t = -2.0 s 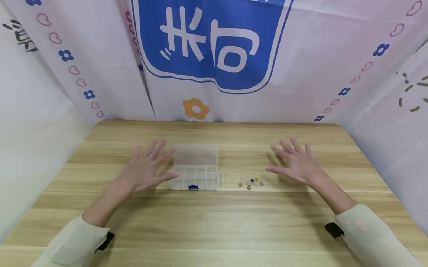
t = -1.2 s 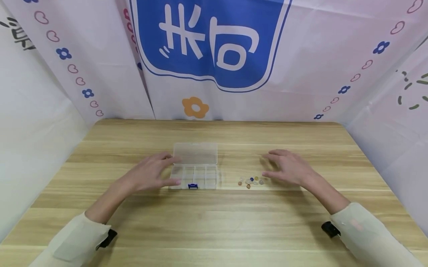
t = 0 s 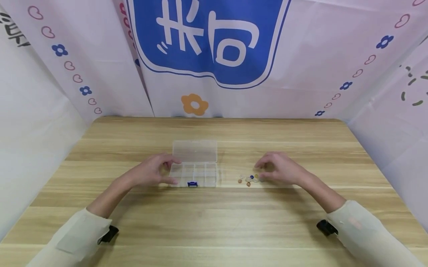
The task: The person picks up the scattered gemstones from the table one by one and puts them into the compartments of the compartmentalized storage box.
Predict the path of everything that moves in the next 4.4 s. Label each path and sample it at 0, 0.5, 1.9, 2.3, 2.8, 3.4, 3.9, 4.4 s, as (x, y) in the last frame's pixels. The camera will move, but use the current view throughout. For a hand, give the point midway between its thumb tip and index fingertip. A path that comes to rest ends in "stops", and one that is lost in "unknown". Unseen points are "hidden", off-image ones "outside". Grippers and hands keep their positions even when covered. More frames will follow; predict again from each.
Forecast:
yellow gemstone: (256, 176) hidden (245, 166) (239, 165) (231, 163) (223, 165) (217, 166) (211, 167)
right hand: (251, 172) (248, 175) (240, 166) (233, 165) (226, 165) (218, 165) (212, 166) (206, 168)

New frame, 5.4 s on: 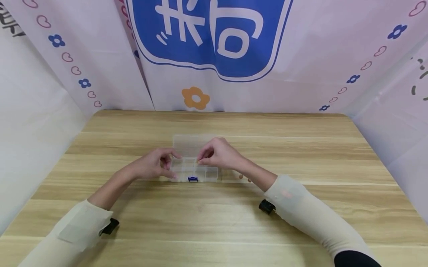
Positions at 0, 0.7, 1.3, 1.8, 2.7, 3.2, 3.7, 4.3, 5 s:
yellow gemstone: (198, 163) (188, 163) (181, 163) stops
right hand: (193, 163) (183, 164) (176, 164) (175, 164) (199, 157) (215, 159) (227, 164) (235, 170) (237, 171)

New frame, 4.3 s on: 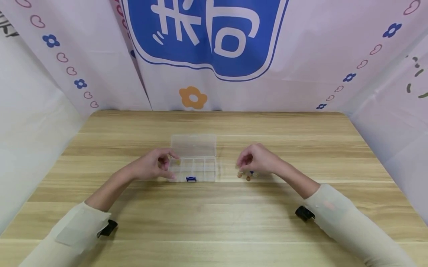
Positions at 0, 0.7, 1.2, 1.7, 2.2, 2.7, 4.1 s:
clear gemstone: (241, 171) (240, 170) (239, 168) (236, 164) (233, 161) (229, 160) (208, 160)
right hand: (233, 169) (235, 171) (234, 168) (231, 165) (228, 162) (224, 162) (204, 161)

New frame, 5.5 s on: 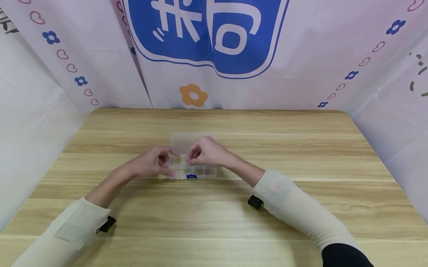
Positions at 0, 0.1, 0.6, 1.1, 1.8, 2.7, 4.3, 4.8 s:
clear gemstone: (188, 164) (186, 164) (181, 164) (178, 164) hidden hidden hidden hidden
right hand: (183, 163) (181, 164) (176, 164) (172, 165) (180, 162) (215, 157) (233, 174) (234, 173)

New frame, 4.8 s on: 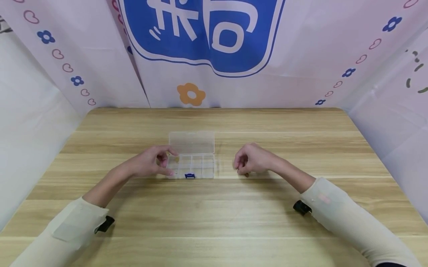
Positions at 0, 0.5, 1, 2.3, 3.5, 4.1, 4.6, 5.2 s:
peach-pink gemstone: (237, 170) (237, 168) (236, 165) (232, 159) (223, 156) (216, 155) (211, 155) (201, 156)
right hand: (232, 171) (233, 170) (232, 167) (227, 161) (218, 157) (212, 156) (206, 155) (196, 156)

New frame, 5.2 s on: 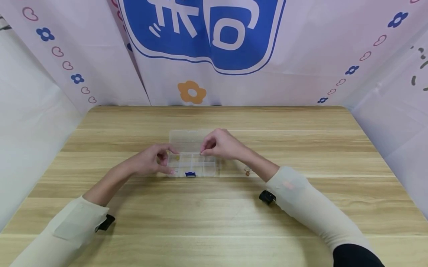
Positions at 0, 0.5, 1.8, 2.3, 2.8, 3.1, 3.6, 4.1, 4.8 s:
peach-pink gemstone: (201, 154) (193, 154) (187, 154) (184, 160) stops
right hand: (196, 155) (188, 155) (183, 153) (194, 153) (205, 154) (212, 154) (222, 156) (233, 161) (244, 163)

